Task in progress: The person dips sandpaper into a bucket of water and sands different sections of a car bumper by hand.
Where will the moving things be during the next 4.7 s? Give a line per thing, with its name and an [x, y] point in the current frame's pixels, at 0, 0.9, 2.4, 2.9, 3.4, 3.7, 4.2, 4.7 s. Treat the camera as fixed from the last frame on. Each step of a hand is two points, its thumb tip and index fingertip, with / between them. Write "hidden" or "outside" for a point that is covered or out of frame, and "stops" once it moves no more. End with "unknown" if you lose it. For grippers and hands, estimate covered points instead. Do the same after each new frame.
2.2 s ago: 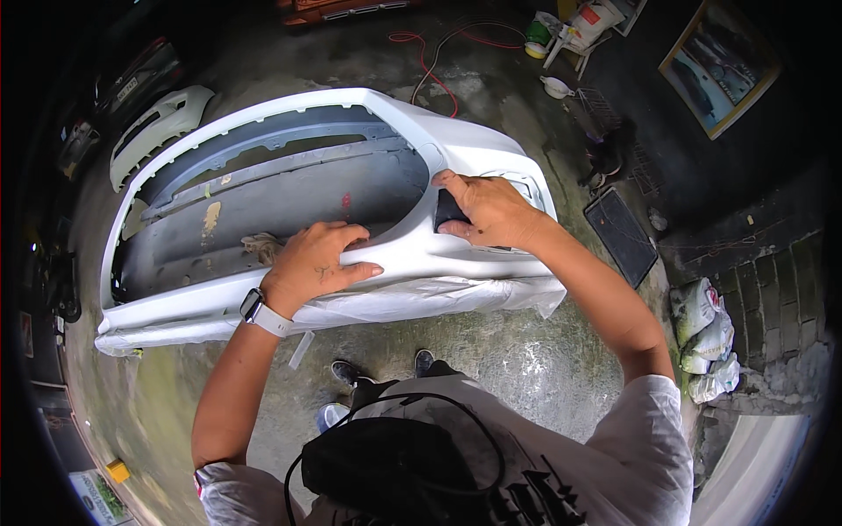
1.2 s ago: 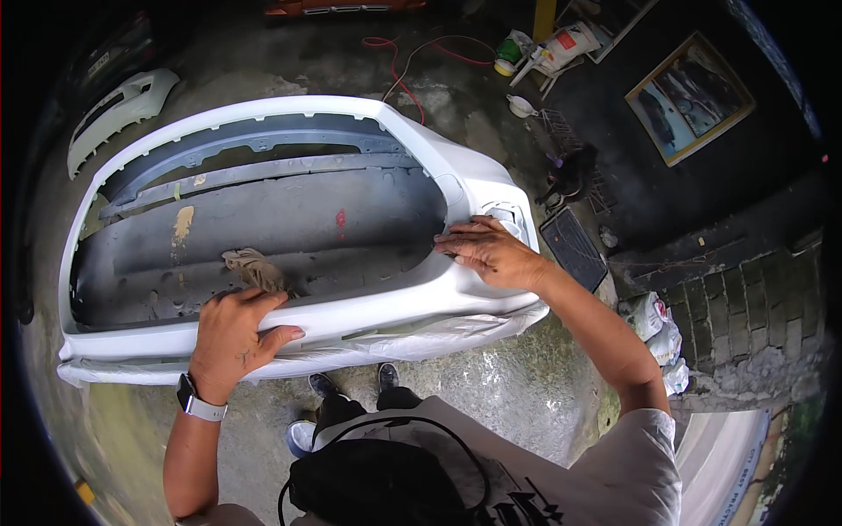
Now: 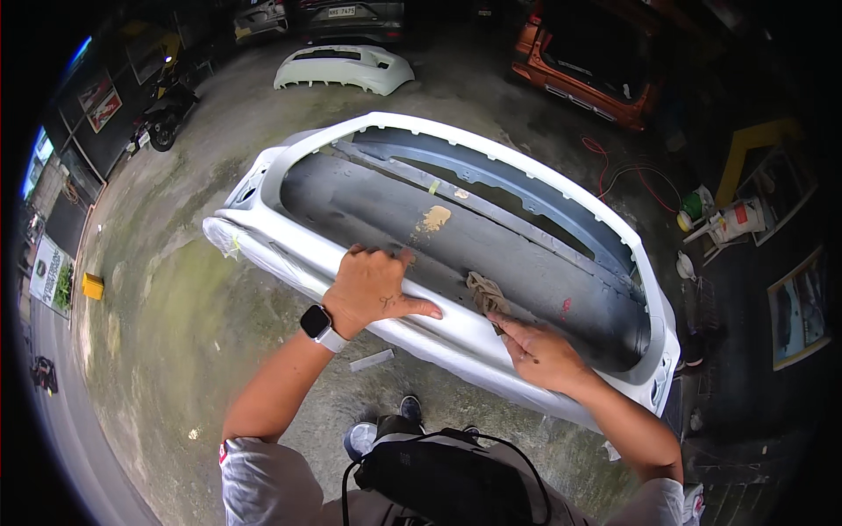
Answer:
dark folded sandpaper sheet: [500, 325] [417, 420] [384, 448] [357, 441] [441, 223] [621, 211] [525, 167] [602, 219]
left hand: [438, 315]/[399, 259] [356, 524]/[358, 525] outside outside [308, 372]/[304, 349] [430, 284]/[427, 261] [445, 284]/[434, 283] [457, 304]/[447, 284]
right hand: [506, 340]/[494, 315] [411, 413]/[402, 406] [375, 447]/[377, 437] [358, 436]/[359, 427] [448, 221]/[449, 189] [619, 202]/[620, 184] [508, 185]/[507, 161] [585, 231]/[585, 205]

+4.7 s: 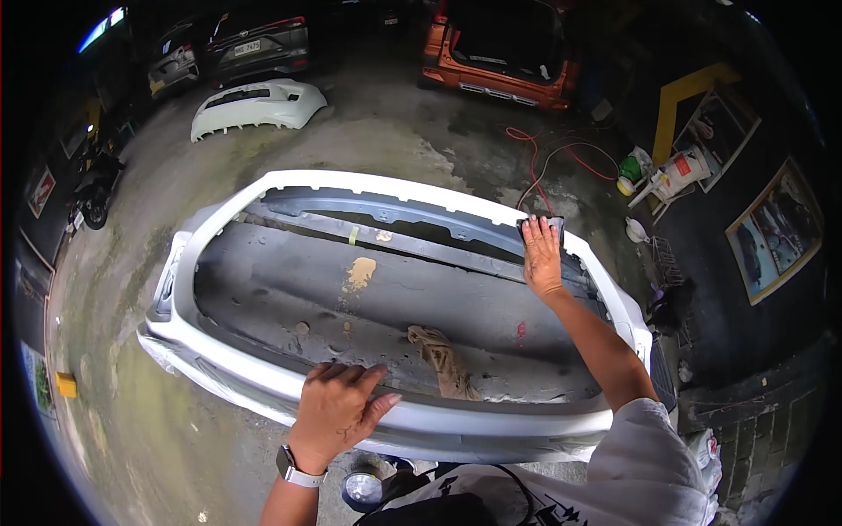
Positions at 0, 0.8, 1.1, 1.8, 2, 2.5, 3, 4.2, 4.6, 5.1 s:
dark folded sandpaper sheet: [541, 229] [344, 177] [503, 208] [546, 231] [586, 256] [626, 320] [625, 353] [619, 379] [615, 381] [471, 404]
left hand: [394, 393]/[379, 370] [412, 416]/[391, 382] [408, 413]/[390, 377] [387, 412]/[365, 379] [385, 407]/[366, 372] [382, 407]/[358, 370] [369, 405]/[351, 363] [370, 404]/[348, 365] [365, 402]/[345, 370] [386, 407]/[357, 377]
right hand: [524, 246]/[518, 219] [340, 205]/[321, 184] [496, 226]/[481, 202] [536, 255]/[523, 232] [590, 280]/[575, 261] [629, 345]/[611, 334] [625, 379]/[608, 371] [615, 406]/[602, 391] [608, 411]/[596, 392] [485, 420]/[460, 392]

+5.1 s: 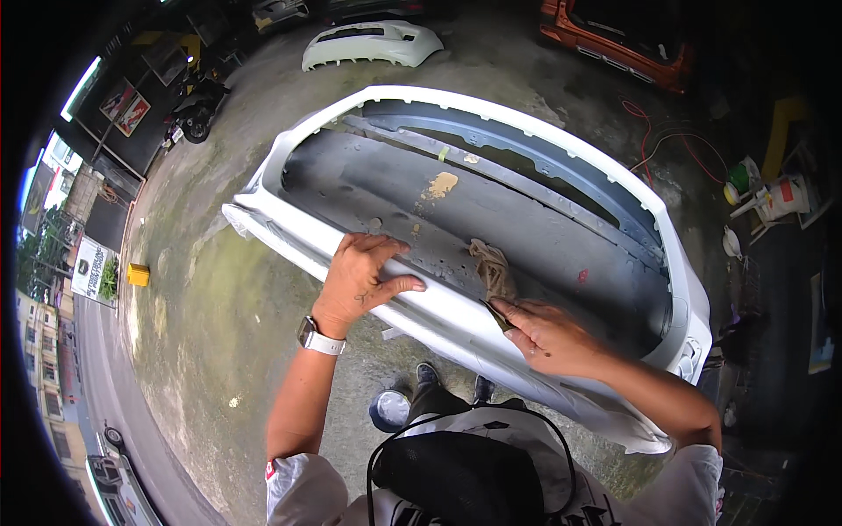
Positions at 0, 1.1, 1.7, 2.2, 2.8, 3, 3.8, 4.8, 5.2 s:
dark folded sandpaper sheet: [500, 314] [324, 218] [283, 188] [311, 142] [326, 134] [348, 117] [391, 96] [316, 136] [291, 183]
left hand: [418, 289]/[402, 255] [296, 223]/[265, 171] [295, 224]/[250, 169] [295, 222]/[276, 187] [290, 220]/[274, 192] [289, 219]/[273, 191] [289, 219]/[273, 191] [290, 221]/[264, 190] [292, 220]/[261, 193]
right hand: [508, 337]/[494, 299] [324, 225]/[322, 217] [288, 196]/[274, 189] [315, 161]/[295, 146] [333, 154]/[313, 139] [354, 139]/[334, 123] [387, 116]/[374, 97] [322, 158]/[302, 143] [307, 191]/[281, 185]

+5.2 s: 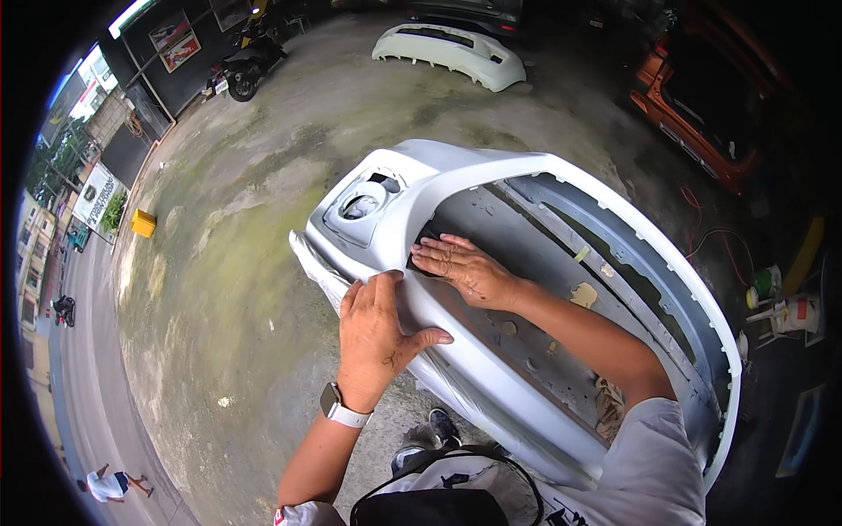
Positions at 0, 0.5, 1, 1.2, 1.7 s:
dark folded sandpaper sheet: [425, 256] [494, 310] [376, 494] [393, 502] [423, 481]
left hand: [450, 341]/[397, 277] [449, 340]/[401, 292] [408, 510]/[399, 510] outside outside
right hand: [443, 273]/[412, 257] [517, 314]/[482, 310] [414, 491]/[374, 495] [385, 496]/[376, 496] [430, 485]/[425, 476]

